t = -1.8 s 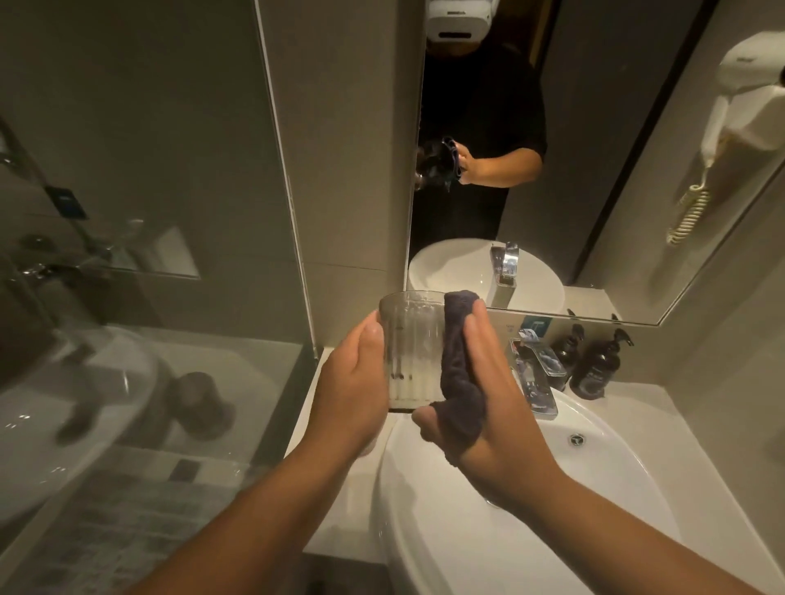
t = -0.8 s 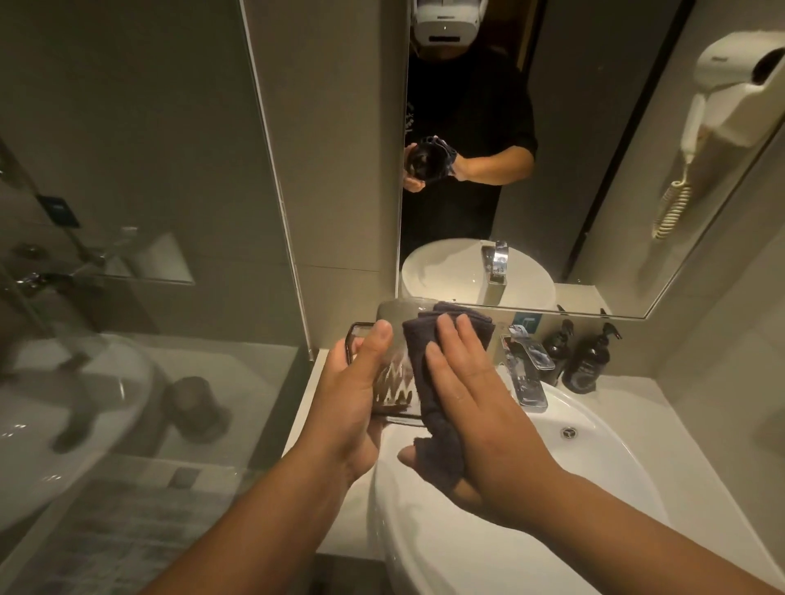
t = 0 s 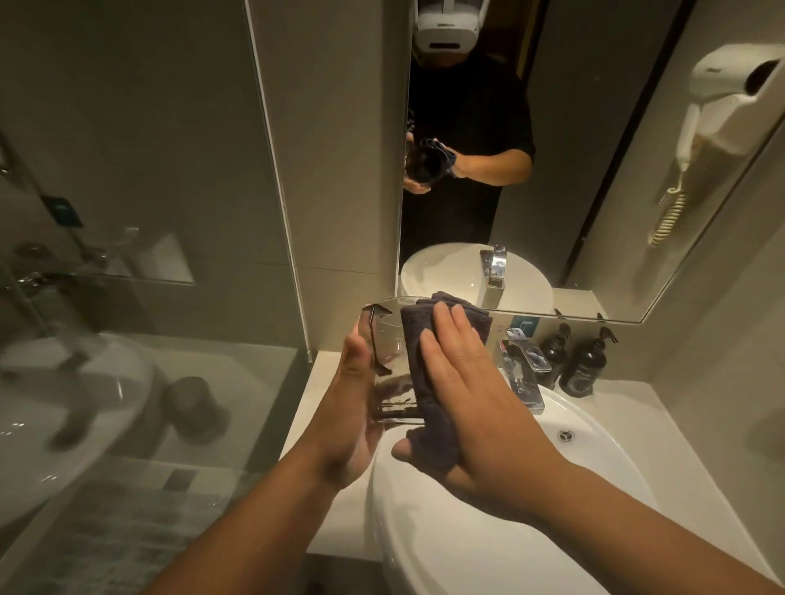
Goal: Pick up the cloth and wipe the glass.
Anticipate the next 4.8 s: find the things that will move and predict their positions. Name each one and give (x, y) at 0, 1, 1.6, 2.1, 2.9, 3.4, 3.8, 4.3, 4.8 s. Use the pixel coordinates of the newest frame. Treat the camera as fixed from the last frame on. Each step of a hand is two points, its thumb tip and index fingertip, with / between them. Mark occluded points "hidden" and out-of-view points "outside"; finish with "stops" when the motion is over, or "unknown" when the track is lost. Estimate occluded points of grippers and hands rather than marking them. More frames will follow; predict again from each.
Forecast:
smoky clear glass mug with handle: (395, 362) (376, 367) (377, 366) (378, 336) (392, 344) (383, 349) (376, 344) (375, 383) (402, 475)
dark purple cloth: (432, 380) (412, 366) (412, 369) (445, 430) (402, 389) (509, 352) (416, 373) (487, 507) outside
left hand: (363, 329)/(405, 310) (359, 321)/(408, 326) (383, 318)/(419, 329) (332, 294)/(387, 305) (366, 314)/(406, 359) (355, 314)/(399, 335) (350, 313)/(402, 335) (348, 346)/(370, 357) (379, 427)/(389, 426)
right hand: (388, 439)/(416, 326) (392, 433)/(385, 343) (402, 409)/(383, 346) (452, 416)/(437, 394) (412, 450)/(385, 425) (506, 359)/(498, 335) (428, 418)/(411, 392) (487, 500)/(490, 522) outside

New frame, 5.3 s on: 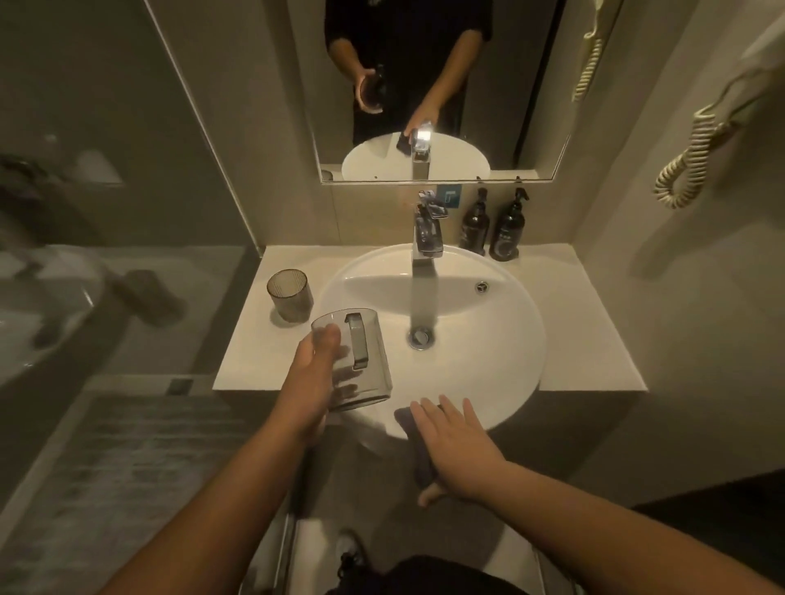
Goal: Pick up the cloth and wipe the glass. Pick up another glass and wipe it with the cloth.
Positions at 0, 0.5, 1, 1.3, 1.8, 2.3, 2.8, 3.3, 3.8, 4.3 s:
smoky clear glass mug with handle: (353, 358) (323, 376) (285, 270) (276, 210) (284, 238) stops
ribbed amber-tinted glass: (290, 296) (290, 296) (290, 296) (290, 296) (290, 296) (290, 296) (290, 296) (287, 290) (292, 254) (339, 312)
dark purple cloth: (417, 444) (443, 438) (443, 438) (443, 438) (443, 438) (443, 438) (443, 438) (443, 438) (443, 438) (430, 446)
left hand: (332, 321)/(340, 326) (336, 363)/(278, 326) (279, 277)/(257, 246) (277, 217)/(262, 196) (289, 248)/(264, 231) (294, 247)/(268, 233) (266, 240)/(247, 242) (293, 308)/(272, 275) (304, 277)/(282, 236) (354, 336)/(327, 288)
right hand: (416, 498)/(410, 399) (347, 376)/(350, 363) (302, 279)/(315, 271) (290, 216)/(300, 213) (304, 234)/(304, 232) (309, 231)/(307, 219) (319, 235)/(319, 231) (309, 282)/(297, 282) (318, 252)/(299, 240) (417, 429)/(414, 389)

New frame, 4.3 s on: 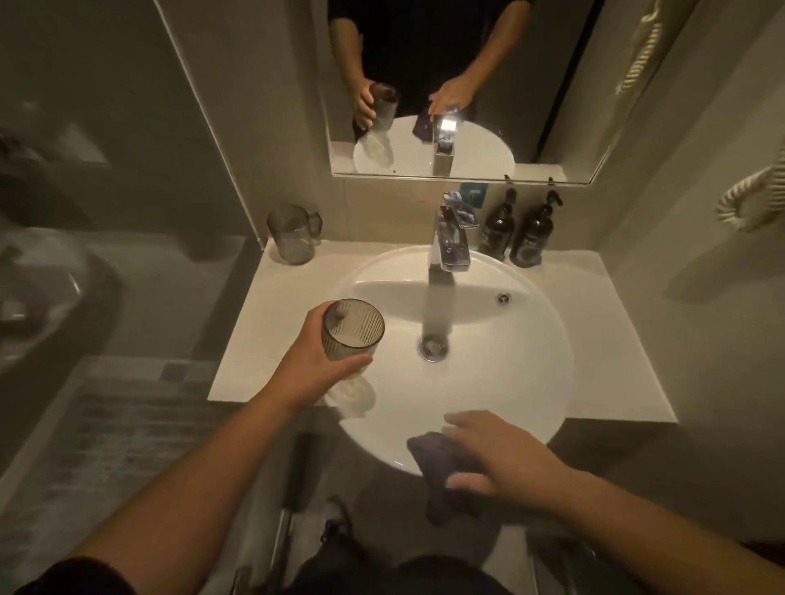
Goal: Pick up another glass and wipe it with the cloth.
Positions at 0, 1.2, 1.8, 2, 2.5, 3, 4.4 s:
ribbed amber-tinted glass: (352, 331) (362, 381) (372, 376) (379, 357) (383, 353) (379, 321) (392, 306)
dark purple cloth: (442, 472) (403, 353) (412, 383) (412, 374) (421, 413) (442, 335) (438, 375)
left hand: (368, 360)/(340, 304) (386, 412)/(375, 333) (381, 359)/(390, 328) (337, 308)/(378, 333) (361, 294)/(384, 313) (333, 260)/(370, 257) (350, 228)/(396, 256)
right hand: (440, 479)/(433, 425) (397, 390)/(380, 363) (409, 417)/(396, 399) (412, 411)/(389, 386) (390, 409)/(375, 395) (376, 350)/(350, 314) (395, 362)/(385, 345)

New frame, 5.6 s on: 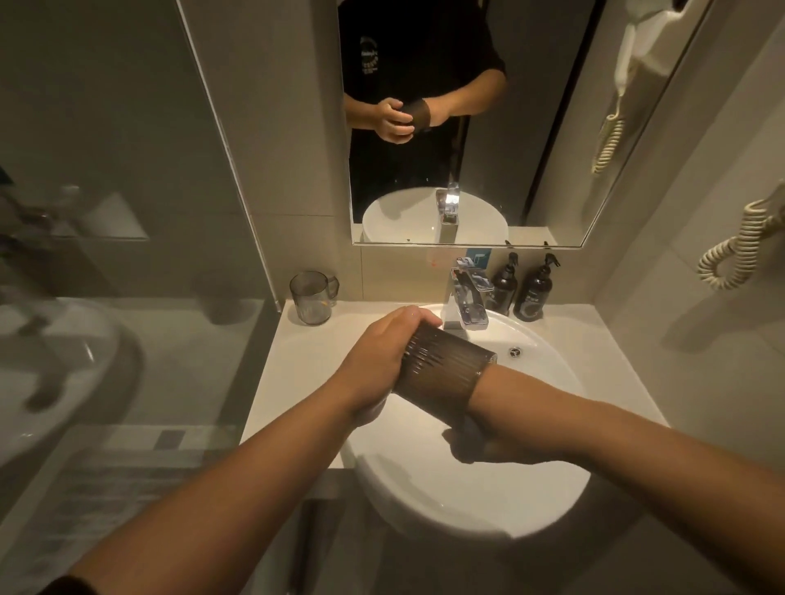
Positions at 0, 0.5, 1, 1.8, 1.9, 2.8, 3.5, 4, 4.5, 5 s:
ribbed amber-tinted glass: (443, 373) (446, 357) (450, 374) (396, 337) (405, 342) (422, 356) (408, 352) (419, 353) (442, 348) (451, 342)
dark purple cloth: (464, 439) (492, 382) (472, 440) (506, 326) (503, 330) (463, 361) (439, 349) (456, 336) (490, 337) (504, 336)
left hand: (428, 307)/(450, 324) (416, 290)/(447, 293) (423, 299)/(455, 324) (352, 308)/(390, 319) (356, 314)/(401, 327) (396, 312)/(452, 320) (389, 304)/(442, 312) (395, 299)/(450, 313) (401, 290)/(444, 311) (416, 282)/(474, 312)
right hand: (445, 430)/(441, 418) (450, 403)/(436, 370) (455, 432)/(455, 421) (510, 322)/(484, 296) (491, 337)/(480, 303) (424, 418)/(444, 329) (422, 389)/(424, 314) (428, 379)/(445, 304) (471, 354)/(494, 285) (495, 338)/(504, 281)

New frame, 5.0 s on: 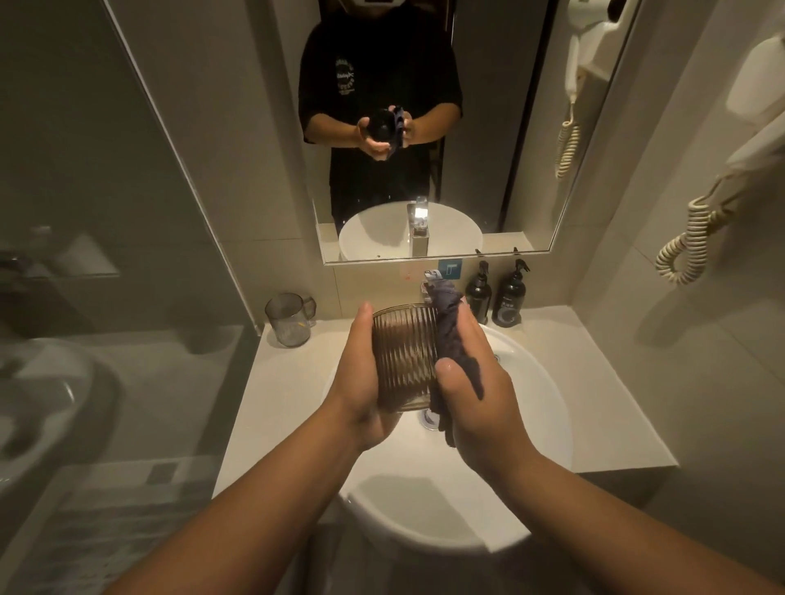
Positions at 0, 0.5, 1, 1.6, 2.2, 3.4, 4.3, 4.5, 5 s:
ribbed amber-tinted glass: (406, 358) (395, 365) (379, 365) (386, 363) (393, 364) (396, 371) (375, 340) (378, 340) (374, 350)
dark purple cloth: (450, 350) (433, 346) (405, 347) (412, 348) (419, 348) (428, 340) (401, 360) (394, 382) (472, 349)
left hand: (366, 302)/(429, 327) (360, 307)/(425, 327) (355, 304)/(415, 313) (365, 302)/(426, 315) (367, 298)/(433, 308) (393, 303)/(430, 311) (358, 311)/(406, 347) (342, 303)/(393, 341) (337, 309)/(379, 327)
right hand: (438, 354)/(450, 295) (415, 373)/(428, 298) (379, 397)/(396, 318) (387, 397)/(409, 320) (395, 393)/(419, 315) (405, 386)/(425, 302) (405, 428)/(382, 387) (403, 447)/(375, 424) (474, 365)/(460, 328)

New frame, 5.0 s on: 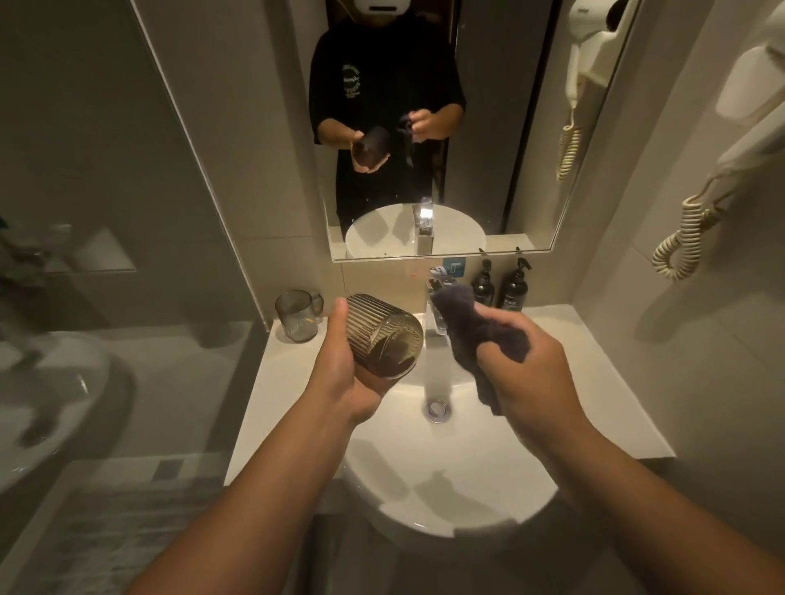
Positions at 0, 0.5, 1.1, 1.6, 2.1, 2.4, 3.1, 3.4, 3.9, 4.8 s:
ribbed amber-tinted glass: (383, 336) (384, 334) (411, 421) (414, 470) (386, 426) (350, 367) (344, 286) (353, 294) stops
dark purple cloth: (476, 337) (417, 340) (457, 468) (455, 523) (482, 523) (482, 523) hidden hidden hidden hidden
left hand: (349, 297)/(388, 315) (357, 302)/(403, 327) (405, 381)/(409, 399) (433, 497)/(387, 426) (405, 464)/(365, 387) (363, 402)/(334, 342) (357, 308)/(349, 284) (364, 317)/(355, 296) (367, 319)/(357, 298) (353, 321)/(333, 299)
right hand: (478, 347)/(464, 313) (436, 388)/(420, 344) (477, 491)/(456, 463) (447, 576)/(451, 478) (388, 471)/(382, 396) (356, 403)/(361, 346) (352, 312)/(356, 285) (363, 316)/(361, 294) (371, 319)/(368, 302) (378, 312)/(382, 288)

